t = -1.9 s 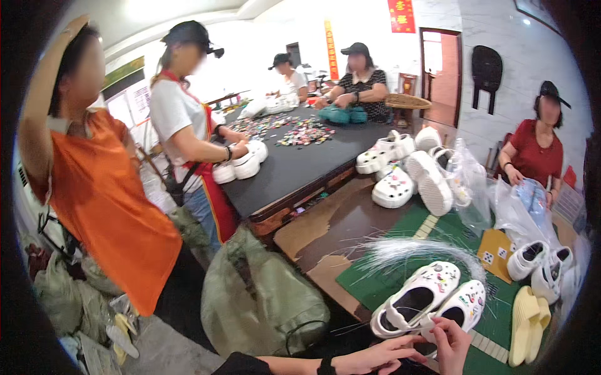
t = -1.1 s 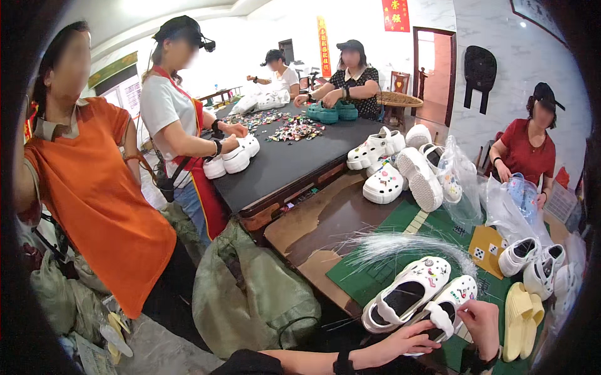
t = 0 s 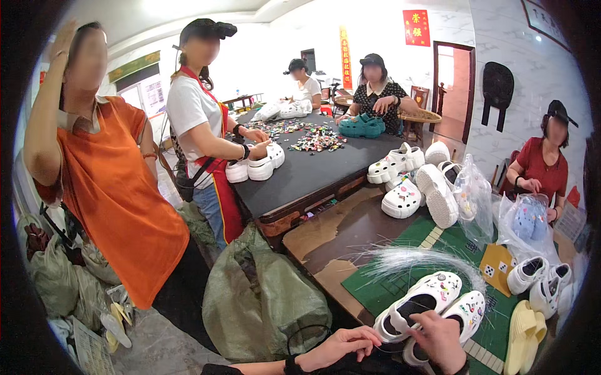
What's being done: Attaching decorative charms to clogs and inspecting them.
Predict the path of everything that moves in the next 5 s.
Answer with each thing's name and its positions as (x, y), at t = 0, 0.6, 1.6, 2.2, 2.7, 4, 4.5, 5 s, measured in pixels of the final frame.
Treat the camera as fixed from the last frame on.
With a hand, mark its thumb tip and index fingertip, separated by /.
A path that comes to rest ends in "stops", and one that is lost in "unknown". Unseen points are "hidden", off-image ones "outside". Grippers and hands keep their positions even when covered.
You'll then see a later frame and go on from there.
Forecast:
pair of white clogs with charms and scalloped straps: (432, 313) (431, 319) (439, 321) (437, 319) (453, 313) (459, 320) (448, 315) (440, 316)
left hand: (370, 342)/(380, 343) (399, 333)/(405, 330) (398, 318)/(396, 328) (394, 322)/(395, 329) (430, 323)/(440, 315) (421, 349)/(428, 344) (410, 346)/(420, 342) (398, 342)/(410, 337)
right hand: (413, 332)/(417, 326) (420, 322)/(424, 320) (419, 311)/(412, 304) (418, 311)/(414, 310) (458, 320)/(456, 317) (447, 354)/(447, 347) (425, 369)/(428, 350) (510, 356)/(514, 346)

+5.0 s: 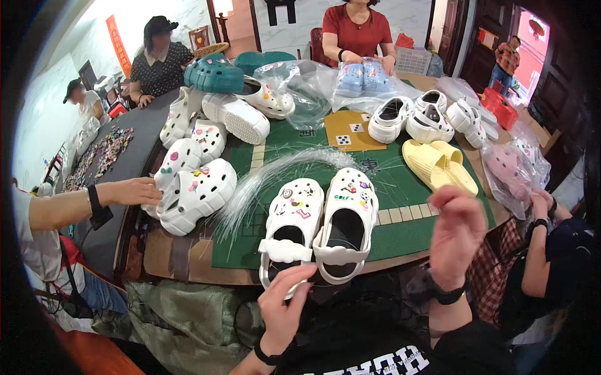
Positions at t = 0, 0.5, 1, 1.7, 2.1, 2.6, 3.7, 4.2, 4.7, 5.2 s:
pair of white clogs with charms and scalloped straps: (319, 228) (320, 222) (419, 159) (459, 156) (464, 157) stops
pair of white clogs with pink and blue charms: (191, 185) (191, 185) (191, 185) (191, 185) (187, 191) (191, 194) (307, 232) (306, 238) (309, 231) (311, 235)
left hand: (306, 282)/(310, 270) (252, 281)/(258, 273) (246, 267)/(254, 258) (259, 231)/(265, 228) (166, 206)/(153, 193) (181, 201)/(170, 200) (263, 270)/(251, 251) (325, 296)/(322, 292) (335, 299)/(332, 276) (318, 286)/(313, 277)
right hand: (450, 215)/(446, 206) (305, 261)/(309, 251) (450, 156)/(459, 137) (469, 129)/(466, 122) (398, 220)/(388, 215) (371, 247)/(365, 241) (364, 241)/(365, 236) (356, 263)/(343, 259) (346, 265)/(341, 261) (337, 266)/(331, 263)

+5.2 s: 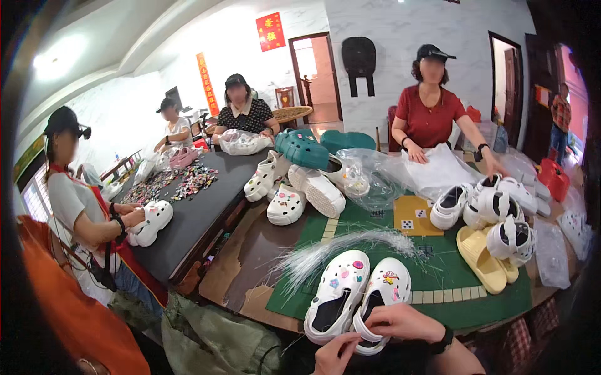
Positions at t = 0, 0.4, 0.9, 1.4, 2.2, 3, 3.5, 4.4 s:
left hand: (352, 343)/(351, 335) (297, 345)/(303, 341) (299, 354)/(304, 352) (301, 330)/(299, 325) (302, 327)/(306, 309) (319, 324)/(313, 303) (317, 323)/(322, 306) (325, 322)/(326, 309)
right hand: (373, 329)/(369, 325) (406, 307)/(405, 302) (317, 341)/(319, 336) (315, 321)/(317, 318) (323, 335)/(318, 324) (339, 322)/(329, 319) (347, 315)/(345, 312) (340, 323)/(335, 318)

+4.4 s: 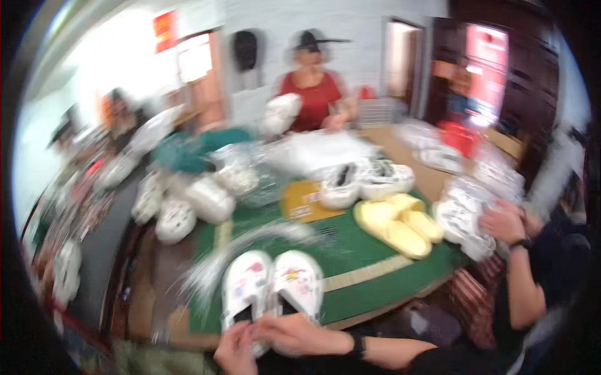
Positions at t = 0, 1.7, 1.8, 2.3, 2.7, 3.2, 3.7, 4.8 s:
pair of white clogs with pink and blue charms: (272, 295) (286, 290) (278, 299) (272, 302) (272, 302) (269, 298) (295, 317) (408, 182)
translucent plastic bag: (155, 129) (155, 129) (155, 129) (155, 129) (155, 129) (155, 129) (249, 218) (425, 199)
left hand: (248, 336)/(243, 322) (276, 356)/(272, 350) (256, 353)/(257, 351) (228, 341)/(229, 339) (225, 332)/(227, 324) (216, 334)/(216, 323) (209, 258)/(205, 242) (388, 165)/(390, 164)
right hand: (262, 335)/(255, 330) (290, 362)/(274, 350) (352, 319)/(341, 275) (315, 339)/(296, 310) (368, 264)/(354, 269) (266, 344)/(262, 323) (320, 315)/(320, 301) (453, 180)/(452, 172)

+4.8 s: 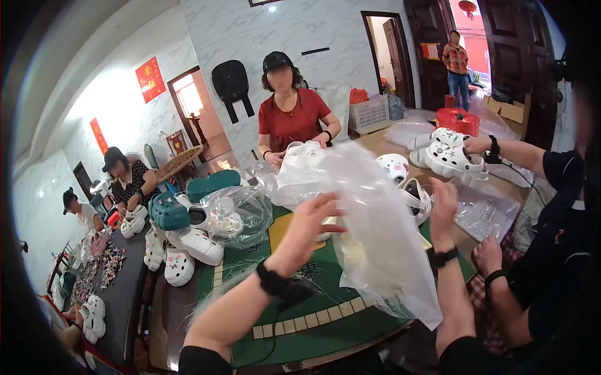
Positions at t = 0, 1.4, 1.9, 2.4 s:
translucent plastic bag: (380, 234) hidden (419, 204) (419, 204)
right hand: (435, 190)/(433, 180) (312, 305)/(296, 288) (269, 332)/(260, 326) (302, 314)/(298, 312)

